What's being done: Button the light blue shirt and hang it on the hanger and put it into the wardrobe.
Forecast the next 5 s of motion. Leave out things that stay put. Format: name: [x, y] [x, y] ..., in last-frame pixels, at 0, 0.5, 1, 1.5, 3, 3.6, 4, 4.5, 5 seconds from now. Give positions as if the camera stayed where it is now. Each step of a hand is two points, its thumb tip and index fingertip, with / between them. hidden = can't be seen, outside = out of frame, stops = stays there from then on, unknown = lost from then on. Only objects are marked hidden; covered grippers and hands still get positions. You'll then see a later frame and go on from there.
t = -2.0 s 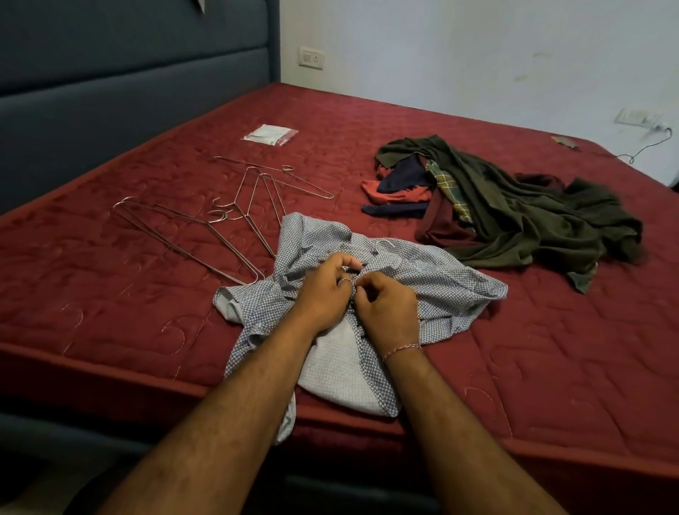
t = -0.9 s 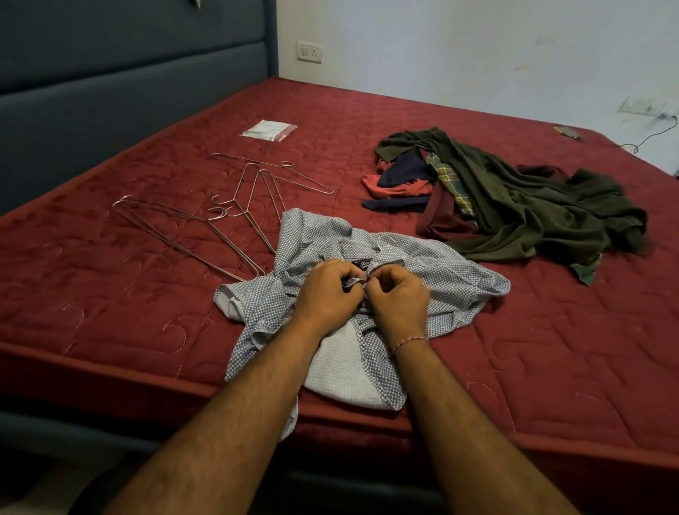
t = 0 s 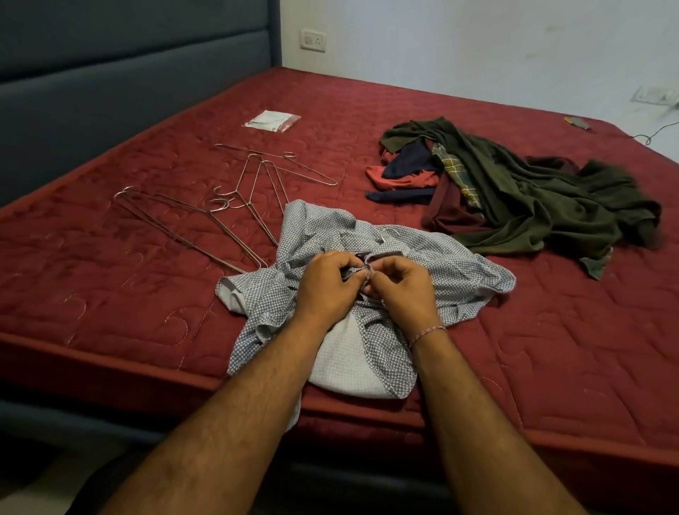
light blue checked shirt: [363, 297] [371, 301] [384, 274] hidden hidden hidden hidden hidden hidden
metal wire hanger: [384, 236] [386, 237] [429, 133] hidden hidden hidden hidden hidden hidden
left hand: [368, 272]/[365, 269] [364, 277]/[374, 260] [362, 158]/[361, 156] unknown
right hand: [371, 275]/[369, 272] [387, 235]/[390, 240] [461, 105]/[457, 107] unknown

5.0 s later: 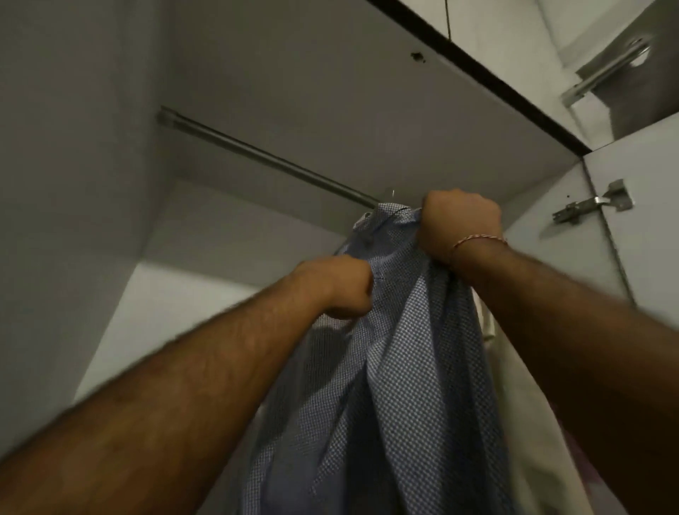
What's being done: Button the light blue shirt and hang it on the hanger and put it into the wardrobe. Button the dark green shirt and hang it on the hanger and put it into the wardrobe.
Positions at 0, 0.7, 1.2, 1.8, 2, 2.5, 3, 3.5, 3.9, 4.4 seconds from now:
light blue checked shirt: [382, 377] [369, 374] [479, 461] hidden hidden hidden hidden hidden hidden hidden
metal wire hanger: [393, 204] [383, 218] hidden hidden hidden hidden hidden hidden hidden hidden
left hand: [362, 298]/[351, 304] [368, 290]/[372, 280] outside unknown
right hand: [433, 220]/[433, 215] [415, 234]/[420, 228] outside unknown

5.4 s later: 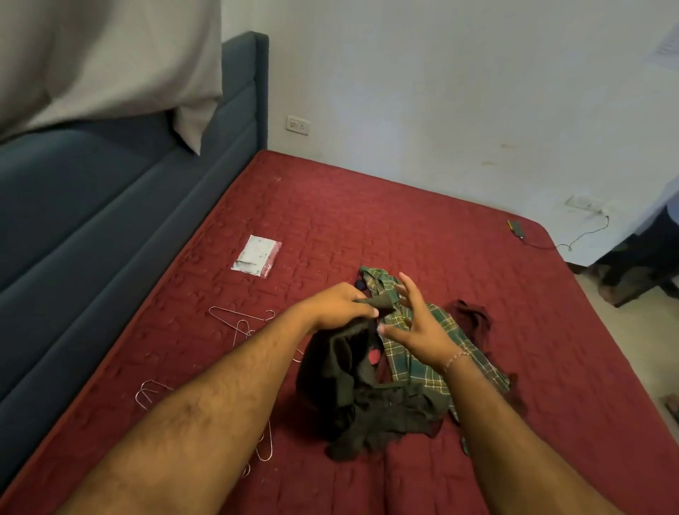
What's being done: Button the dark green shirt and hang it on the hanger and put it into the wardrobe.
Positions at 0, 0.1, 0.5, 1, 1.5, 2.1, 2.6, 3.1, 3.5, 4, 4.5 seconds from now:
dark green shirt: [355, 388] [356, 388] [399, 364] [393, 352] [363, 362] [349, 314] [296, 335] [281, 380] [369, 469] [390, 438] [341, 481]
left hand: [376, 315]/[366, 322] [386, 317]/[381, 322] [358, 356]/[358, 355] [322, 291]/[319, 300] [283, 280]/[291, 261] [236, 189]/[226, 197] [93, 187]/[96, 193] [111, 227]/[124, 225] [89, 377]/[172, 287] [320, 269]/[325, 258] [340, 448]/[339, 447]
right hand: [376, 329]/[393, 277] [384, 315]/[378, 290] [469, 266]/[462, 269] [517, 266]/[518, 261] [505, 309]/[498, 300] [544, 257]/[545, 268] [494, 302]/[497, 310] [525, 327]/[525, 340] outside [584, 318]/[572, 322] [359, 454]/[363, 464]

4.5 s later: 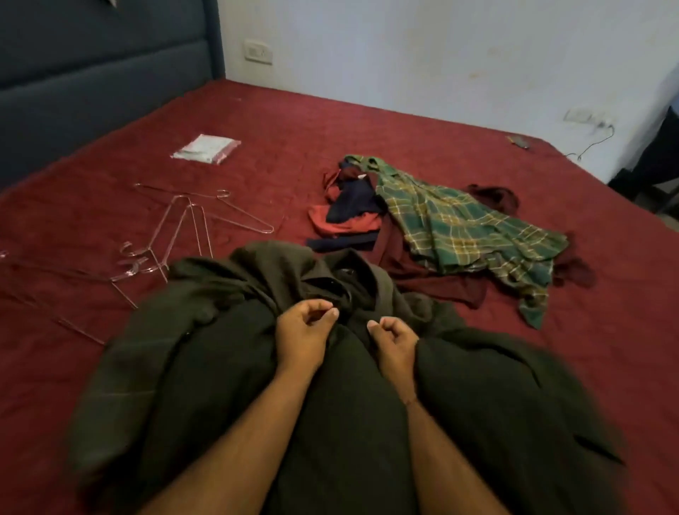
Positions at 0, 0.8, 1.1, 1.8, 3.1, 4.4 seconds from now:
dark green shirt: [345, 382] [333, 394] [336, 394] [336, 405] [344, 410] [349, 462]
left hand: [335, 312]/[334, 308] [347, 326]/[348, 322] [348, 325]/[346, 321] [338, 325]/[344, 328] [322, 363]/[316, 354] [337, 406]/[344, 394]
right hand: [368, 324]/[375, 331] [354, 330]/[360, 331] [358, 328]/[357, 327] [351, 333]/[351, 326] [376, 359]/[381, 358] [365, 418]/[363, 394]

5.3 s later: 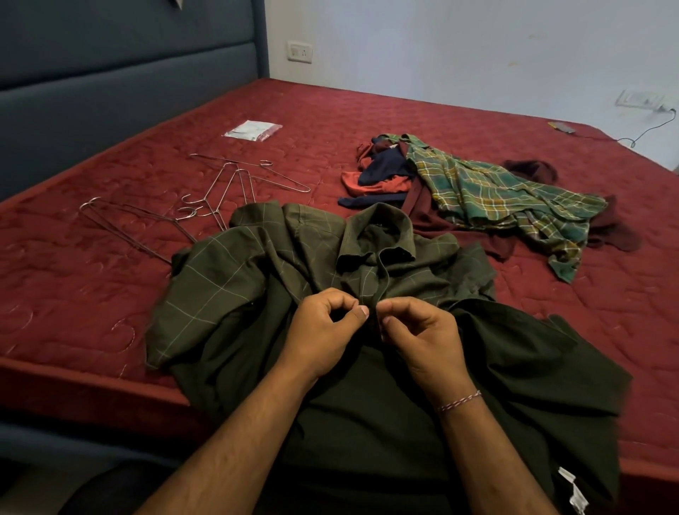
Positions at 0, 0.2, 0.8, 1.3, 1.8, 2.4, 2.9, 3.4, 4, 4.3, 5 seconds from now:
dark green shirt: [366, 350] [365, 351] [364, 352] [369, 349] [364, 353] [367, 356] [367, 350] [372, 298] [363, 327] [368, 331] [366, 333]
left hand: [363, 307]/[363, 317] [365, 310]/[364, 319] [364, 308]/[371, 314] [365, 313]/[368, 319] [370, 312]/[371, 320] [355, 302]/[364, 305] [310, 257]/[312, 255] [317, 193]/[307, 199] [373, 282]/[379, 276] [375, 282]/[380, 280] [371, 287]/[371, 286]
right hand: [383, 320]/[377, 309] [376, 321]/[374, 307] [375, 324]/[375, 310] [375, 318]/[376, 314] [376, 319]/[380, 322] [387, 314]/[384, 311] [418, 296]/[420, 294] [460, 192]/[466, 202] [393, 289]/[392, 294] [396, 289]/[397, 291] [381, 298]/[385, 291]

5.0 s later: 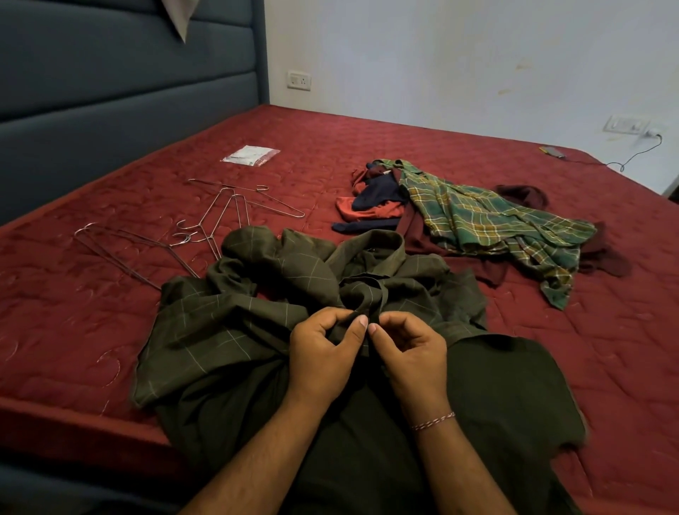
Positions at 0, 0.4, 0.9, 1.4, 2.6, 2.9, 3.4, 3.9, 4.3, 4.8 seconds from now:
left hand: [361, 318]/[361, 317] [356, 319]/[360, 321] [354, 323]/[364, 326] [353, 321]/[363, 330] [324, 304]/[312, 278] [363, 368]/[357, 346] [347, 330]/[341, 332] [364, 325]/[364, 330] [355, 325]/[357, 332] [357, 332]/[358, 343]
right hand: [371, 330]/[374, 323] [384, 330]/[372, 321] [363, 333]/[363, 318] [360, 335]/[364, 326] [380, 324]/[378, 326] [382, 326]/[381, 326] [381, 331]/[383, 333] [380, 331]/[387, 330] [373, 336]/[378, 330] [375, 340]/[371, 329]

